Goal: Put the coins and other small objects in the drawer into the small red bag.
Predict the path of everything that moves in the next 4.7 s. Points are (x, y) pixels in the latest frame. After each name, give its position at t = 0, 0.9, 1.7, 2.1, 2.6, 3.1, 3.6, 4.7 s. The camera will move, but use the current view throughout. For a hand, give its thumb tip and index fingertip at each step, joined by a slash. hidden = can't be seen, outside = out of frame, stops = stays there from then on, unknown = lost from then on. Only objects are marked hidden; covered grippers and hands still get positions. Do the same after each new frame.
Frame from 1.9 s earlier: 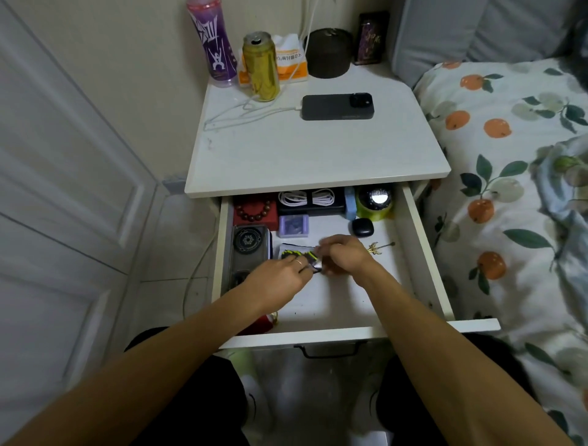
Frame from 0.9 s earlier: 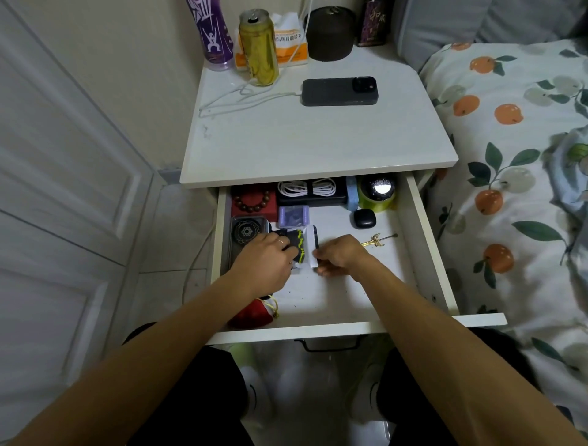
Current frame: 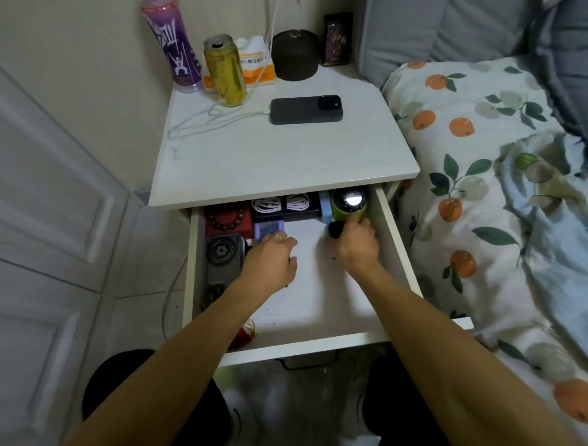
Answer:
black earbud case: (337, 229) (297, 226) stops
miniature gold sword: (352, 251) (352, 251) (332, 244) (313, 234) (322, 233) (346, 231) hidden hidden
left hand: (293, 257)/(293, 241) (276, 259)/(278, 242) (299, 259)/(299, 253) (291, 256)/(293, 254) (291, 256)/(296, 257) (312, 254)/(316, 254) (324, 257)/(328, 257) (306, 252)/(310, 251)
right hand: (340, 235)/(352, 219) (293, 233)/(299, 231) (340, 256)/(341, 253) (316, 244)/(315, 247) (337, 237)/(332, 233) (367, 236)/(359, 232) (368, 239)/(361, 239) (367, 230)/(362, 225)

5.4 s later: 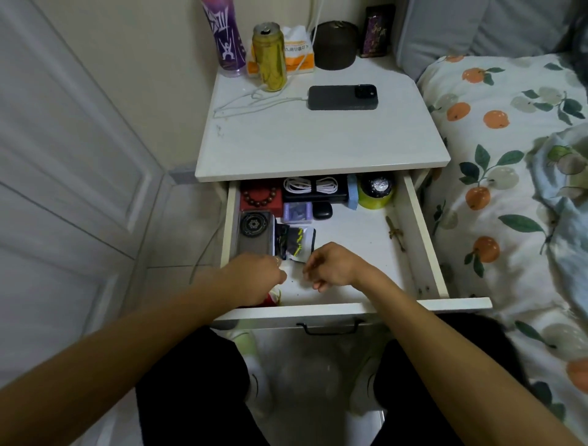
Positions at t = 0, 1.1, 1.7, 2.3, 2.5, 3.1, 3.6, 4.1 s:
small red drawstring bag with gold trim: (268, 297) (300, 280) (299, 278) (306, 289) (309, 289) (300, 287) (302, 286) (310, 299)
left hand: (262, 282)/(270, 280) (300, 262)/(303, 266) (295, 261)/(301, 267) (294, 268)/(300, 272) (296, 268)/(303, 272) (295, 268)/(302, 273) (292, 254)/(295, 261) (295, 266)/(295, 271)
right hand: (311, 278)/(308, 278) (318, 257)/(317, 266) (325, 239)/(331, 231) (327, 258)/(326, 265) (334, 256)/(329, 260) (321, 250)/(316, 248) (317, 267)/(318, 271) (322, 264)/(325, 272)

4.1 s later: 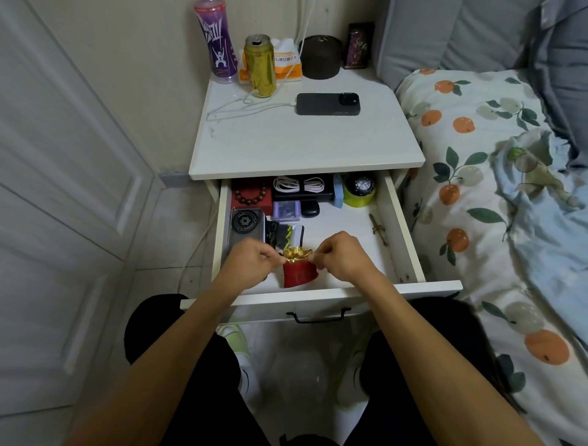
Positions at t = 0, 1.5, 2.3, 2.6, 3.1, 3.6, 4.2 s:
small red drawstring bag with gold trim: (299, 269) (220, 286) (234, 336) (234, 336) (234, 336) (234, 336) hidden
white drawer with black handle: (316, 252) (316, 252) (316, 252) (316, 252) (315, 254) (312, 235) (308, 203)
left hand: (285, 257)/(284, 262) (237, 258)/(239, 265) (250, 265)/(253, 263) (263, 279)/(268, 282) (256, 296)/(249, 297) (254, 290)/(260, 271) (274, 220)/(254, 201)
right hand: (309, 255)/(313, 263) (252, 283)/(260, 285) (312, 260)/(308, 258) (330, 275)/(327, 270) (333, 311)/(329, 302) (342, 292)/(326, 264) (335, 234)/(322, 223)

